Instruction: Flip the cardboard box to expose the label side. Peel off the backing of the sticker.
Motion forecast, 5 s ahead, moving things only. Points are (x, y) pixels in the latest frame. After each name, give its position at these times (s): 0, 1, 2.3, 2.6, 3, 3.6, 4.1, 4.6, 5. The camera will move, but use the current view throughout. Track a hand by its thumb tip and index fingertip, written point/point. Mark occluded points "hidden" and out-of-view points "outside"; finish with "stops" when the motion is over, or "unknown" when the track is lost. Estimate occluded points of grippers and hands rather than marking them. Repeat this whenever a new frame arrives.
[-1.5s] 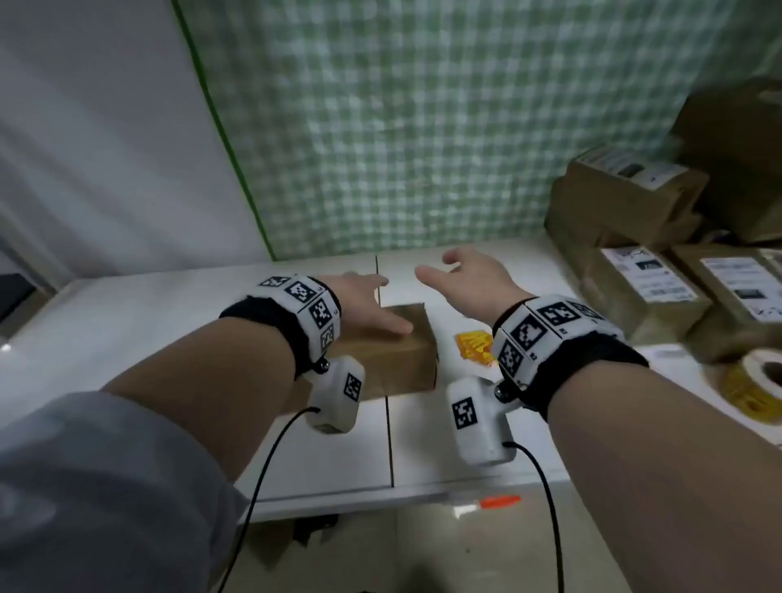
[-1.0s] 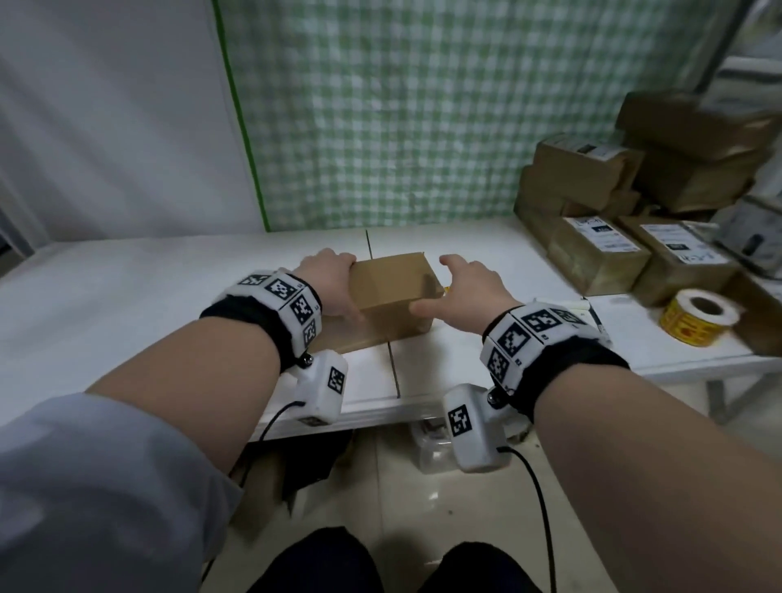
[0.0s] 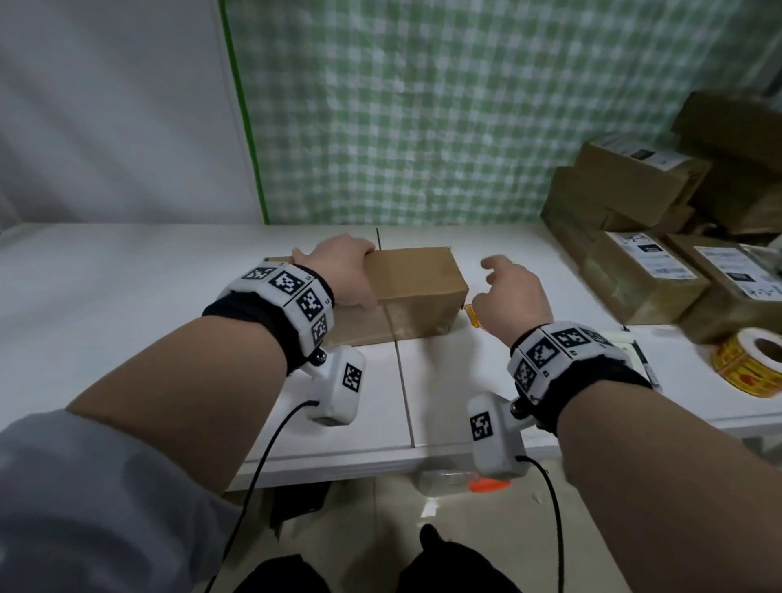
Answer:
long cardboard box with shipping label: (370, 295) (377, 305) (358, 312) (359, 331) (368, 332) (360, 339) stops
yellow and red fragile sticker: (473, 315) (473, 315) (473, 315) (481, 323) (478, 332) (459, 314) (398, 307) (404, 318) (400, 332)
left hand: (373, 312)/(376, 266) (301, 296)/(301, 265) (416, 290)/(389, 277) (420, 321)/(396, 290) (413, 345)/(389, 297) (442, 304)/(434, 288) (388, 312)/(398, 293) (391, 327)/(413, 304) (406, 326)/(414, 319)
right hand: (490, 298)/(484, 261) (472, 282)/(478, 291) (496, 335)/(496, 335) (496, 340)/(503, 313) (489, 348)/(499, 342) (471, 314)/(469, 307) (416, 335)/(418, 346) (439, 325)/(431, 331) (433, 331)/(429, 337)

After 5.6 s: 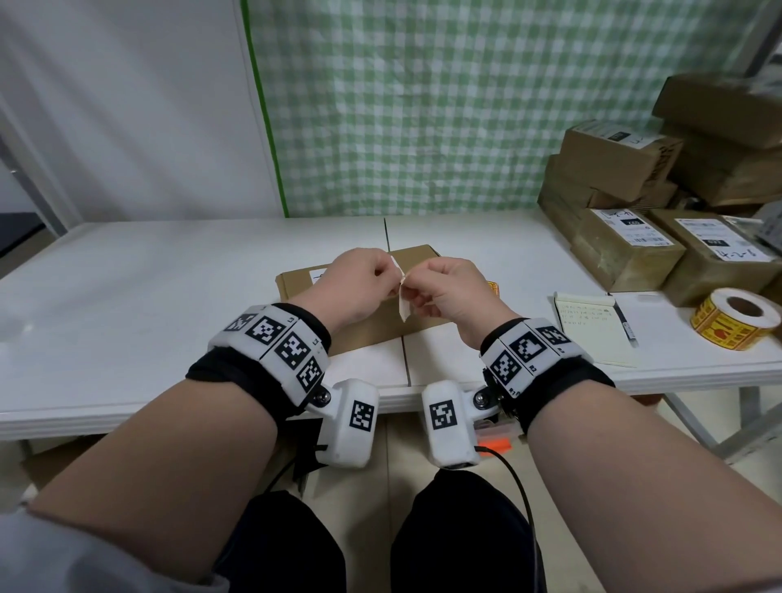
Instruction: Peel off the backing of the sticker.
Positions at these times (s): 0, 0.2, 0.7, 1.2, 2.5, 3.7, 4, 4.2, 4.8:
yellow and red fragile sticker: (402, 297) (399, 299) (397, 307) (408, 288) (411, 296) (402, 279) stops
white sticker backing paper: hidden hidden hidden hidden (414, 297) (409, 279) (416, 273) stops
left hand: (396, 268)/(395, 286) (393, 270)/(398, 288) (405, 278)/(405, 298) (401, 282)/(407, 295) (400, 279)/(408, 292) (383, 250)/(387, 272) (391, 252)/(402, 264) (393, 259)/(411, 261) (395, 255)/(390, 267)
right hand: (405, 285)/(405, 291) (405, 284)/(407, 290) (412, 290)/(413, 296) (421, 291)/(423, 298) (418, 272)/(418, 290) (427, 281)/(427, 290) (411, 268)/(422, 283) (411, 275)/(423, 281) (422, 274)/(437, 275)

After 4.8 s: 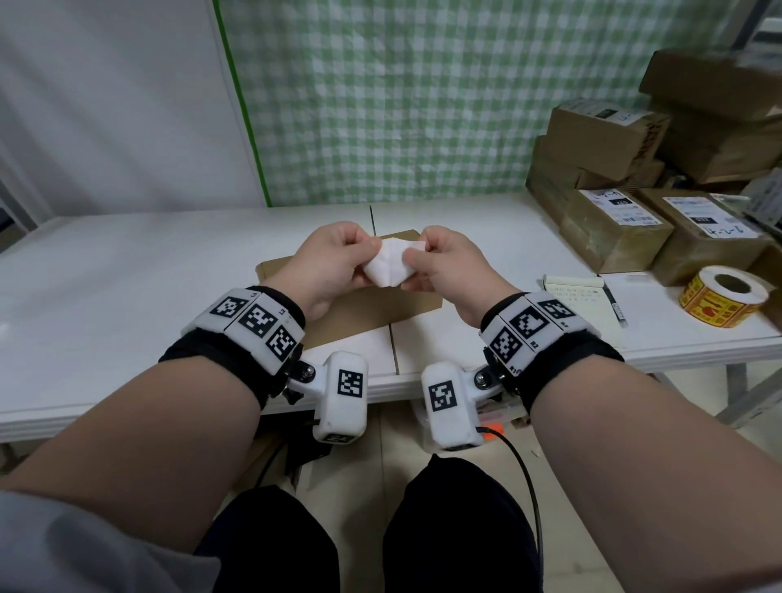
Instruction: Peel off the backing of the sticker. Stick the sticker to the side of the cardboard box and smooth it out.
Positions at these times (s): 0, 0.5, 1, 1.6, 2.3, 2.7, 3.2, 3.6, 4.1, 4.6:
yellow and red fragile sticker: (387, 263) (378, 262) (387, 272) (391, 268) (383, 266) (381, 261) (379, 257) (403, 278) (411, 281) (384, 306)
white sticker backing paper: (403, 259) (394, 262) (404, 266) (410, 260) (413, 258) (425, 254) (474, 268) hidden hidden hidden
left hand: (377, 240)/(373, 251) (373, 236)/(380, 241) (400, 257)/(398, 253) (382, 242)/(383, 248) (404, 258)/(397, 250) (384, 244)/(374, 245) (380, 238)/(385, 254) (406, 289)/(399, 269) (388, 287)/(384, 260) (344, 302)/(337, 279)
right hand: (407, 259)/(421, 259) (387, 246)/(402, 258) (384, 255)/(408, 262) (413, 251)/(428, 257) (393, 265)/(419, 267) (416, 255)/(434, 254) (472, 285)/(482, 288) (420, 266)/(428, 293) (418, 289)/(426, 291) (395, 308)/(400, 311)

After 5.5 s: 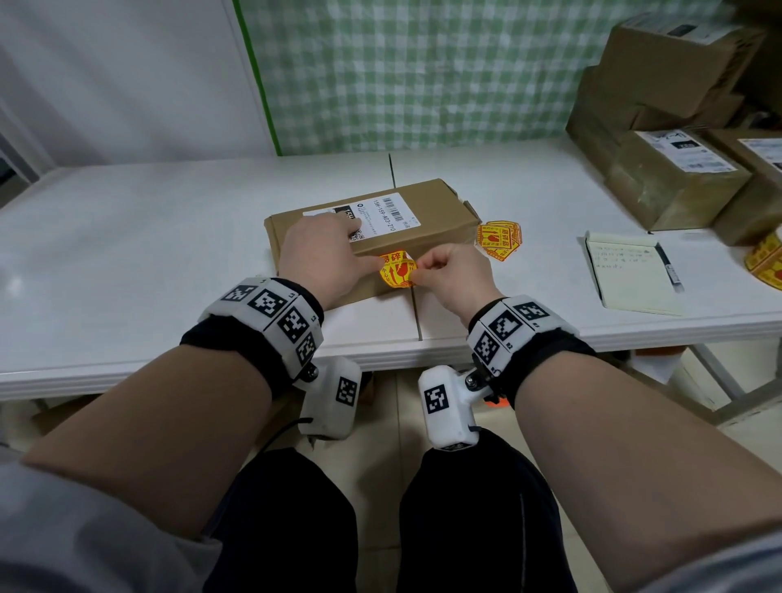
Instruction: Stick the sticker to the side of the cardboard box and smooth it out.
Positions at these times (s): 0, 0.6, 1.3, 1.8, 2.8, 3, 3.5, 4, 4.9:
long cardboard box with shipping label: (371, 241) (371, 241) (371, 241) (371, 241) (374, 239) (375, 239) (395, 276) (383, 267) (382, 250)
yellow and red fragile sticker: (397, 269) (396, 268) (399, 268) (403, 266) (395, 265) (395, 265) (403, 261) (411, 256) (403, 248)
left hand: (386, 254)/(356, 225) (384, 256)/(356, 238) (404, 253)/(356, 247) (422, 253)/(386, 226) (383, 282)/(366, 205) (370, 283)/(346, 205) (376, 270)/(359, 239) (370, 273)/(357, 247) (387, 306)/(358, 236)
right hand: (409, 272)/(411, 271) (409, 259)/(411, 267) (436, 231)/(428, 217) (441, 248)/(427, 221) (448, 253)/(429, 217) (437, 237)/(429, 215) (395, 193)/(411, 162) (422, 187)/(432, 157) (369, 181)/(376, 157)

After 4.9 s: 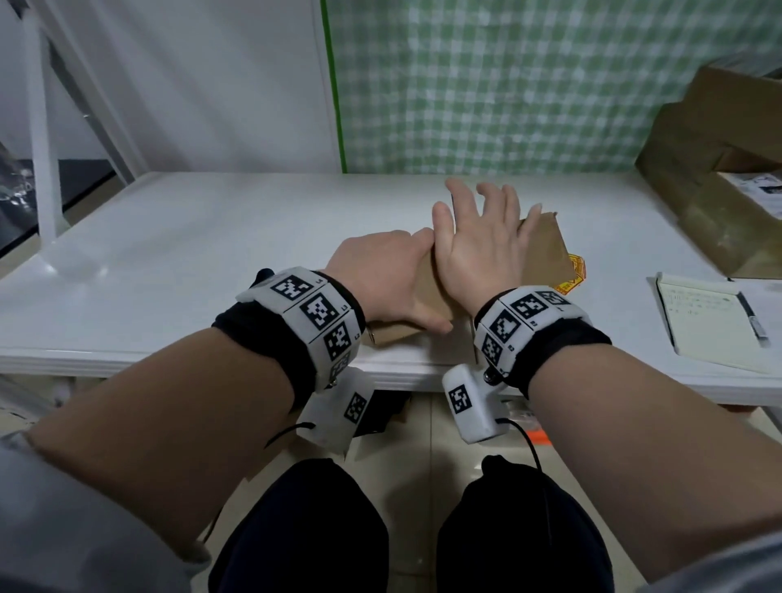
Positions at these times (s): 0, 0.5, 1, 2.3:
long cardboard box with shipping label: (462, 276) (465, 284) (469, 280) (452, 158)
yellow and red fragile sticker: (469, 273) (465, 269) (477, 267) (460, 180)
left hand: (453, 330)/(427, 258) (454, 330)/(423, 263) (457, 333)/(427, 265) (391, 154)/(389, 164)
right hand: (446, 206)/(452, 183) (478, 203)/(487, 185) (509, 212)/(519, 201) (521, 152)/(549, 156)

